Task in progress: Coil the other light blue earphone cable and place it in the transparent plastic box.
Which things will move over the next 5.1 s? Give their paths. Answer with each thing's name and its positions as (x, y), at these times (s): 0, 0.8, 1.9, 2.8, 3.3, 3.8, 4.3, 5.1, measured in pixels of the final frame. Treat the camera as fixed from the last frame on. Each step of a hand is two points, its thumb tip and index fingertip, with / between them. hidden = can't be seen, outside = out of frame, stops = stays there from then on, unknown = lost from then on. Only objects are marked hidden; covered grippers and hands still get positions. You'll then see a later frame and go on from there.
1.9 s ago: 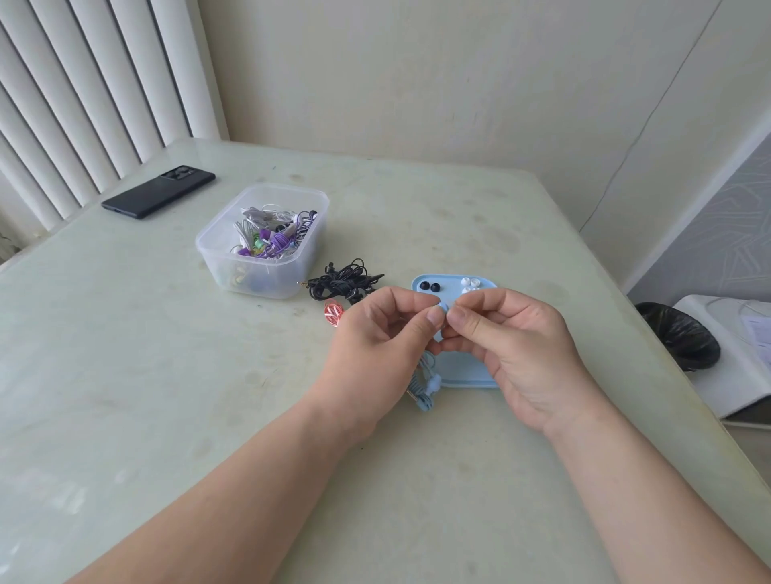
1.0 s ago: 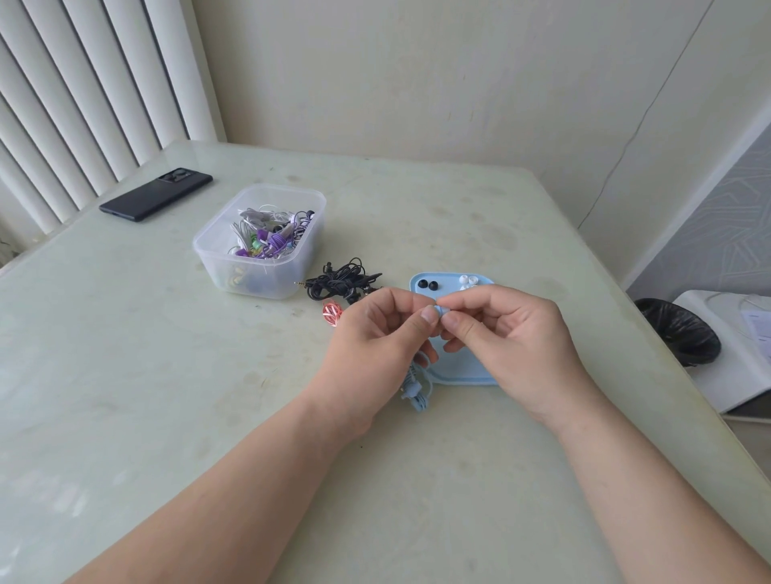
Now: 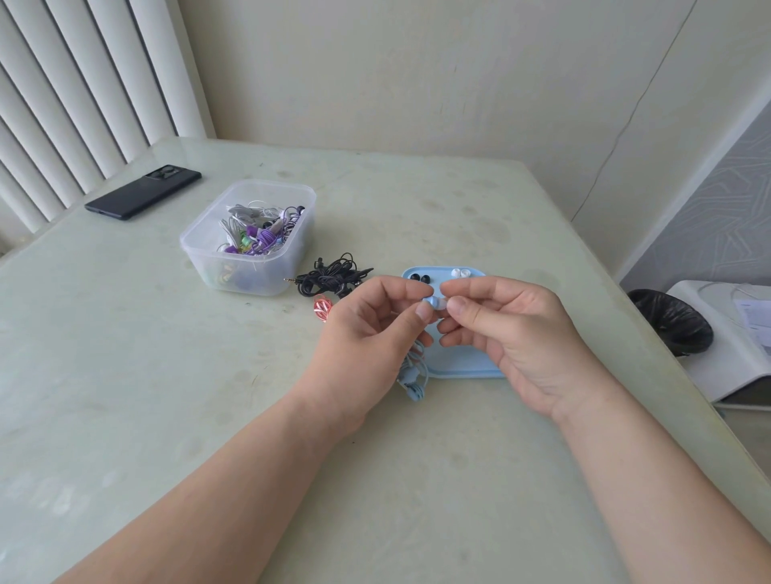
light blue earphones: (413, 371) (402, 354) (413, 363) (406, 340) (409, 347) (435, 341) (439, 359) (427, 352)
left hand: (424, 309)/(428, 300) (398, 290)/(395, 287) (397, 288)/(402, 283) (385, 283)/(391, 280) (392, 289)/(397, 285) (408, 303)/(408, 290) (444, 299)/(440, 294) (415, 304)/(417, 295)
right hand: (451, 308)/(445, 292) (391, 400)/(425, 373) (435, 340)/(438, 355) (426, 333)/(413, 316) (417, 339)/(408, 325) (446, 283)/(434, 311) (452, 299)/(436, 297) (453, 292)/(456, 299)

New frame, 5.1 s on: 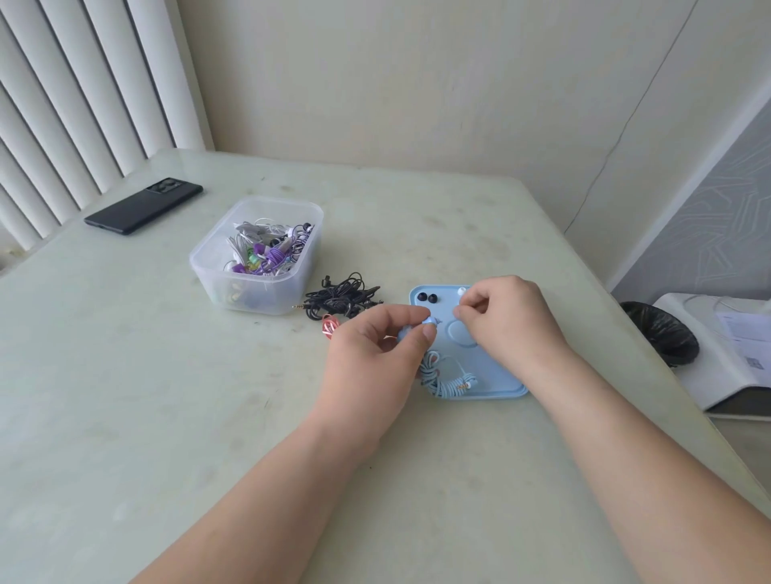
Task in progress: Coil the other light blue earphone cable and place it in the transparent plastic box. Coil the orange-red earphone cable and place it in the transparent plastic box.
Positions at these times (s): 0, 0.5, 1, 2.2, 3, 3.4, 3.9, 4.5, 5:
light blue earphones: (441, 374) (442, 369) (443, 376) (440, 364) (389, 292) (264, 246) (272, 251) (281, 257) (281, 257)
orange-red and white earphones: (330, 326) (330, 326) (330, 326) (330, 326) (330, 326) (330, 326) (330, 326) (401, 341) (419, 309)
white ear tip: (463, 293) (456, 304) (449, 318) (437, 307) hidden hidden hidden hidden hidden
left hand: (428, 326)/(430, 317) (425, 323)/(426, 313) (435, 325)/(436, 316) (425, 317)/(427, 310) (396, 294)/(381, 273) (255, 253)/(256, 236) (285, 254)/(276, 276) (384, 334)/(392, 335) (431, 255)/(434, 287)
right hand: (461, 311)/(465, 318) (456, 301)/(460, 300) (455, 321)/(447, 322) (457, 316)/(451, 305) (418, 255)/(415, 269) (338, 225)/(334, 220) (393, 247)/(386, 241) (431, 320)/(422, 305) (415, 313)/(389, 293)

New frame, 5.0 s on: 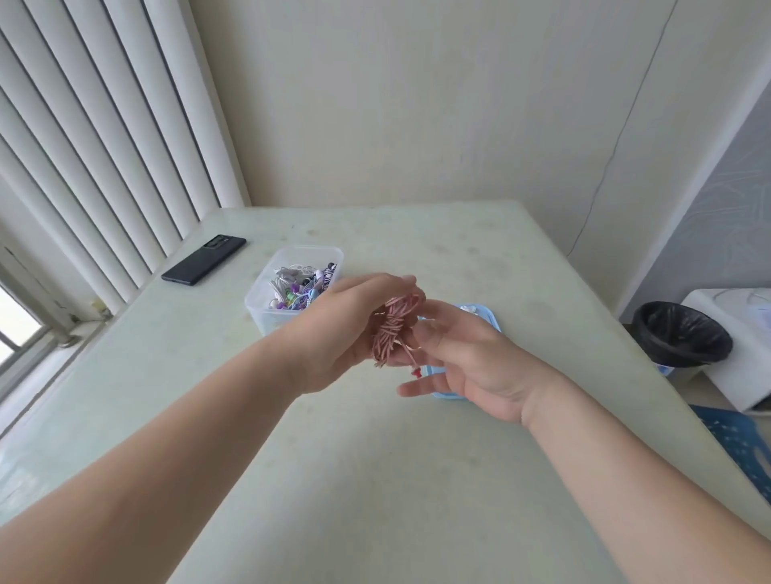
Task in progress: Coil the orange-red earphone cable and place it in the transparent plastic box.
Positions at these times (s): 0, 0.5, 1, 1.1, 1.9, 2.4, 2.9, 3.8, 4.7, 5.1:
orange-red and white earphones: (393, 328) (404, 325) (393, 319) (392, 322) (397, 364) (397, 365) (385, 363) (390, 372) (397, 378) (395, 377)
black ear tip: (437, 316) (437, 316) (437, 316) (437, 316) (437, 316) (437, 316) (432, 320) (422, 329) (425, 335) (421, 336)
left hand: (417, 287)/(423, 309) (408, 299)/(427, 281) (400, 257)/(409, 256) (393, 262)/(406, 261) (413, 325)/(418, 322) (410, 326)/(412, 323) (398, 324)/(400, 320) (408, 330)/(412, 328) (415, 337)/(417, 343) (410, 335)/(416, 339)
right hand: (410, 330)/(393, 316) (417, 344)/(395, 346) (435, 356)/(418, 359) (435, 353)/(420, 357) (459, 332)/(448, 323) (450, 328)/(447, 333) (448, 311)/(443, 321) (428, 336)/(424, 326) stops

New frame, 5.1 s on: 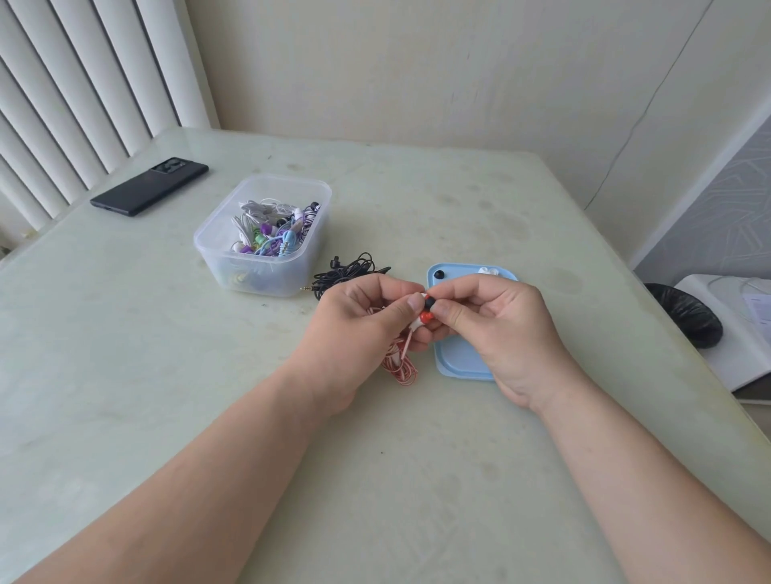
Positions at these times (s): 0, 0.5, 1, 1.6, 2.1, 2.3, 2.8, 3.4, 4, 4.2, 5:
black ear tip: (429, 302) (431, 291) (421, 283) (410, 279) (408, 279) (411, 280) (417, 282) (422, 283) (420, 287) (424, 289) (416, 288)
black ear tip: (438, 275) (438, 275) hidden hidden (425, 287) (425, 291) (431, 290) (433, 292) (429, 296) stops
left hand: (415, 300)/(422, 306) (419, 296)/(420, 292) (409, 293)/(416, 278) (402, 283)/(405, 276) (404, 283)/(403, 274) (405, 284)/(405, 277) (418, 300)/(412, 278) (421, 302)/(417, 280) (419, 304)/(415, 286) (423, 307)/(418, 289) (414, 303)/(409, 288)
right hand: (437, 307)/(431, 296) (442, 295)/(429, 296) (450, 286)/(437, 282) (443, 268)/(438, 274) (435, 290)/(431, 284) (429, 301)/(431, 287) (441, 297)/(437, 282) (434, 303)/(438, 294) (431, 303)/(433, 299) stops

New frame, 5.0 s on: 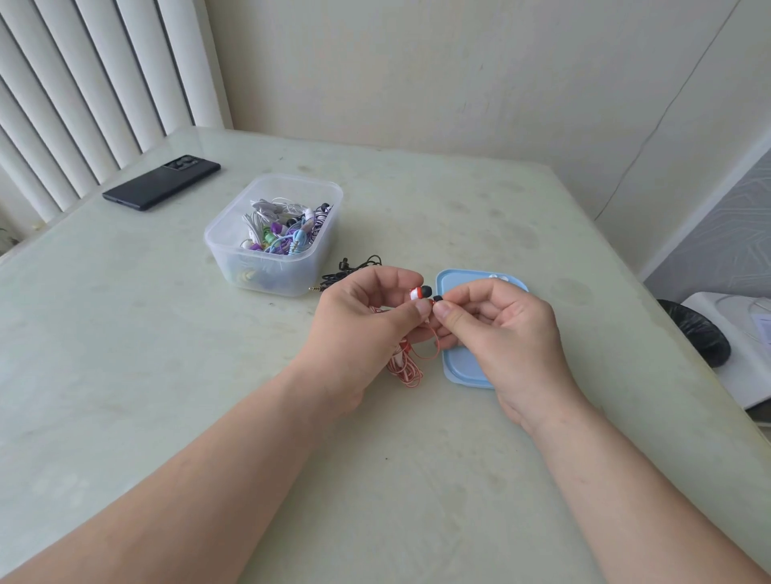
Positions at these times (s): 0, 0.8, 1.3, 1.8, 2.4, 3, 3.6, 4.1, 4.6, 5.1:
orange-red and white earphones: (405, 360) (404, 361) (404, 363) (403, 361) (404, 360) (404, 361) (400, 361) (400, 363) (398, 315) (420, 311)
black ear tip: (426, 291) (427, 293) (428, 293) (428, 294) (430, 290) (432, 293) (424, 288) (426, 291) (396, 253) (433, 281)
black ear tip: (437, 299) (436, 300) (437, 302) (435, 302) (439, 301) (442, 300) (440, 299) (440, 301) (410, 261) (439, 288)
left hand: (424, 307)/(419, 291) (425, 308)/(420, 292) (426, 309)/(420, 292) (426, 311)/(419, 294) (432, 312)/(420, 290) (431, 310)/(422, 294) (426, 305)/(421, 295) (427, 308)/(422, 293) (397, 271)/(392, 250) (436, 310)/(430, 281)
right hand: (441, 308)/(444, 305) (443, 308)/(442, 306) (444, 309)/(442, 309) (444, 308)/(442, 303) (451, 305)/(443, 302) (450, 304)/(440, 298) (457, 299)/(442, 290) (456, 296)/(442, 296) (414, 339)/(414, 310) (448, 301)/(442, 296)

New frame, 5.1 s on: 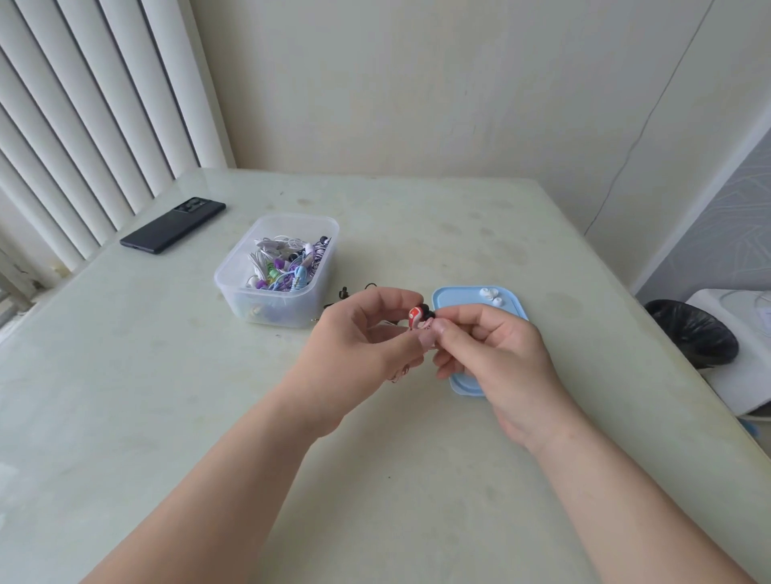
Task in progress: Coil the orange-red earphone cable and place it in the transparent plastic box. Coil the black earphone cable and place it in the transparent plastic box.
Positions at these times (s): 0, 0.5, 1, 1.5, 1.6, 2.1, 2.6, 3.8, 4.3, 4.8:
orange-red and white earphones: (414, 337) (378, 281) (274, 267) (266, 273) (264, 274) (256, 281) stops
black earphones: (343, 295) (343, 295) (343, 295) (343, 295) (343, 295) (384, 313) (374, 272) (397, 362) (397, 352) (412, 355)
black ear tip: (424, 309) (379, 263) hidden hidden hidden hidden hidden hidden hidden hidden
black ear tip: (430, 315) (383, 271) hidden hidden hidden hidden hidden hidden hidden hidden
left hand: (428, 337)/(421, 310) (394, 284)/(378, 258) (255, 263)/(283, 254) (279, 276)/(258, 294) (278, 264)/(270, 284) (360, 315)/(364, 310) (372, 261)/(377, 261) (433, 335)/(438, 336) (420, 328)/(420, 313) (432, 325)/(435, 321)
right hand: (440, 326)/(434, 322) (420, 307)/(418, 287) (342, 259)/(340, 246) (395, 267)/(378, 251) (421, 266)/(401, 246) (441, 292)/(427, 291) (442, 305)/(434, 289) (435, 345)/(444, 321) (467, 327)/(448, 316) (452, 331)/(447, 338)

